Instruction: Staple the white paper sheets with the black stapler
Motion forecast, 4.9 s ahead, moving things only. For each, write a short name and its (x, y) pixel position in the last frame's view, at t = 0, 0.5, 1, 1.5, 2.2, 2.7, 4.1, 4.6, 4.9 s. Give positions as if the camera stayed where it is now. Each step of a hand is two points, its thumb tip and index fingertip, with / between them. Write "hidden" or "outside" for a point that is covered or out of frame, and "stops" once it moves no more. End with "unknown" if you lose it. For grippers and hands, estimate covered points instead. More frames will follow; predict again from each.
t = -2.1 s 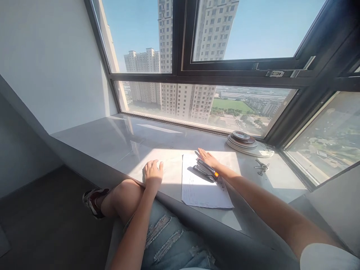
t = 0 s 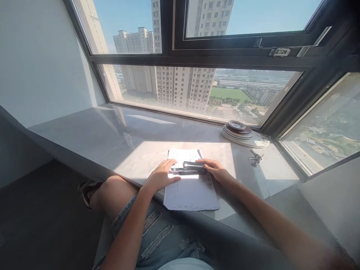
left hand: (179, 177)/(178, 162) (166, 155)/(170, 150) (176, 164)/(183, 162) (187, 169)/(189, 176) (196, 180)/(193, 190) (173, 148)/(173, 154) (161, 145)/(165, 143) (176, 131)/(173, 137) (185, 136)/(183, 142)
right hand: (202, 164)/(195, 163) (204, 168)/(200, 163) (202, 177)/(194, 175) (199, 168)/(201, 165) (198, 182)/(191, 183) (219, 156)/(218, 158) (222, 159)/(219, 158) stops

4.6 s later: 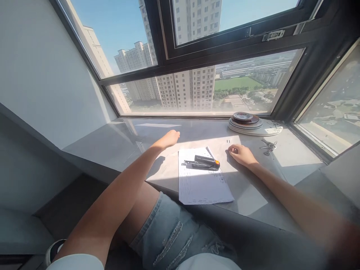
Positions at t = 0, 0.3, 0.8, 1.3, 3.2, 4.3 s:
left hand: (181, 131)/(179, 137) (190, 135)/(188, 141) (190, 138)/(192, 144) (188, 150)/(190, 149) (188, 160)/(187, 163) (193, 161)/(194, 166)
right hand: (232, 152)/(228, 152) (231, 151)/(228, 152) (231, 150)/(229, 151) (216, 152)/(216, 153) (207, 164)/(209, 163) (209, 162)/(209, 160)

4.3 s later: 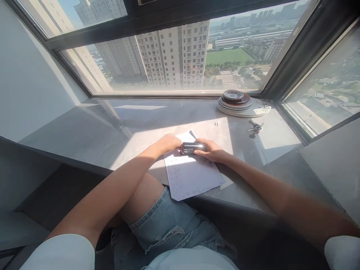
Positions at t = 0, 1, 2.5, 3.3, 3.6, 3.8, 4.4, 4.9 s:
black stapler: (193, 149) (206, 147) (196, 145) (193, 144) (193, 144) (193, 144) (197, 140) (191, 147)
white paper sheets: (191, 167) (200, 161) (189, 162) stops
left hand: (178, 150)/(179, 154) (150, 122)/(147, 131) (184, 155)/(181, 146) (183, 157)/(183, 142) (182, 156)/(183, 139) (182, 156)/(181, 140) (179, 135)/(181, 126) (188, 138)/(186, 140)
right hand: (193, 151)/(194, 149) (193, 132)/(196, 124) (200, 147)/(198, 141) (201, 143)/(204, 144) (201, 143)/(204, 143) (201, 143)/(204, 143) (203, 143)/(203, 142) (202, 155)/(193, 156)

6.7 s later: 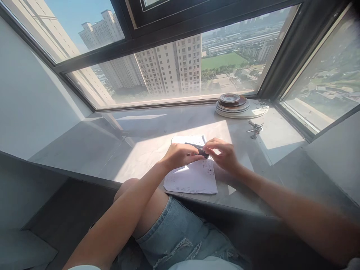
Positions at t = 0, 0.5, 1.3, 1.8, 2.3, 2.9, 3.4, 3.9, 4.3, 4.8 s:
small strip of staples: hidden (219, 139) (214, 141) (213, 142) (213, 141) (212, 141) (212, 142) (214, 147) hidden hidden
left hand: (201, 154)/(197, 157) (167, 136)/(168, 132) (174, 136)/(174, 136) (173, 136)/(176, 139) (183, 149)/(190, 146) (183, 151)/(188, 149) (182, 152)/(185, 152) (171, 150)/(174, 150) (177, 152)/(175, 155) (186, 151)/(185, 154)
right hand: (206, 147)/(205, 150) (221, 136)/(225, 132) (220, 141)/(217, 141) (218, 141)/(216, 143) (217, 141)/(216, 143) (217, 142)/(215, 143) (217, 142)/(215, 143) (216, 139)/(216, 140) (202, 149)/(197, 150) (200, 153)/(197, 151)

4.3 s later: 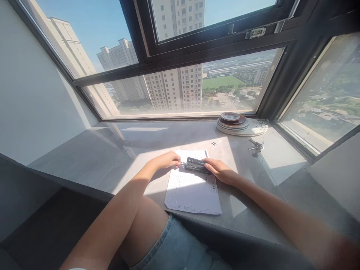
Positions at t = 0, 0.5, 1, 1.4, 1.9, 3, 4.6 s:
black stapler: (196, 165) (197, 165) (220, 166) (222, 166) (222, 166) (222, 166) (207, 160)
white paper sheets: (193, 183) (193, 183) (217, 185) (218, 185) (183, 181) (199, 179) (205, 180)
left hand: (179, 165)/(177, 168) (189, 165)/(187, 168) (171, 156)/(169, 159) (172, 157)/(170, 160) (159, 141)/(161, 144) (174, 163)/(174, 165) (188, 172)/(186, 163)
right hand: (204, 164)/(200, 165) (203, 168)/(199, 165) (221, 164)/(222, 162) (213, 153)/(209, 146) (183, 153)/(180, 148) (199, 152)/(192, 152) (207, 161)/(205, 158)

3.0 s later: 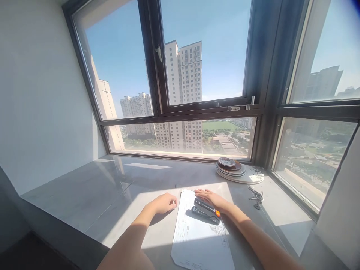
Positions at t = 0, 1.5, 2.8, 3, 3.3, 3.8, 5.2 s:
black stapler: (206, 211) (209, 208) (223, 206) (231, 212) (225, 208) (215, 200) (201, 214)
white paper sheets: (202, 232) (208, 233) (203, 222) (204, 222) (203, 224) stops
left hand: (175, 207)/(175, 210) (189, 220)/(188, 208) (193, 225)/(197, 206) (193, 226)/(197, 206) (193, 226)/(197, 206) (193, 227)/(198, 204) (190, 229)/(193, 202)
right hand: (202, 197)/(194, 196) (209, 209)/(207, 204) (216, 205)/(216, 207) (213, 207)/(213, 206) (219, 211)/(220, 207) (213, 201)/(218, 200) (203, 213)/(199, 209)

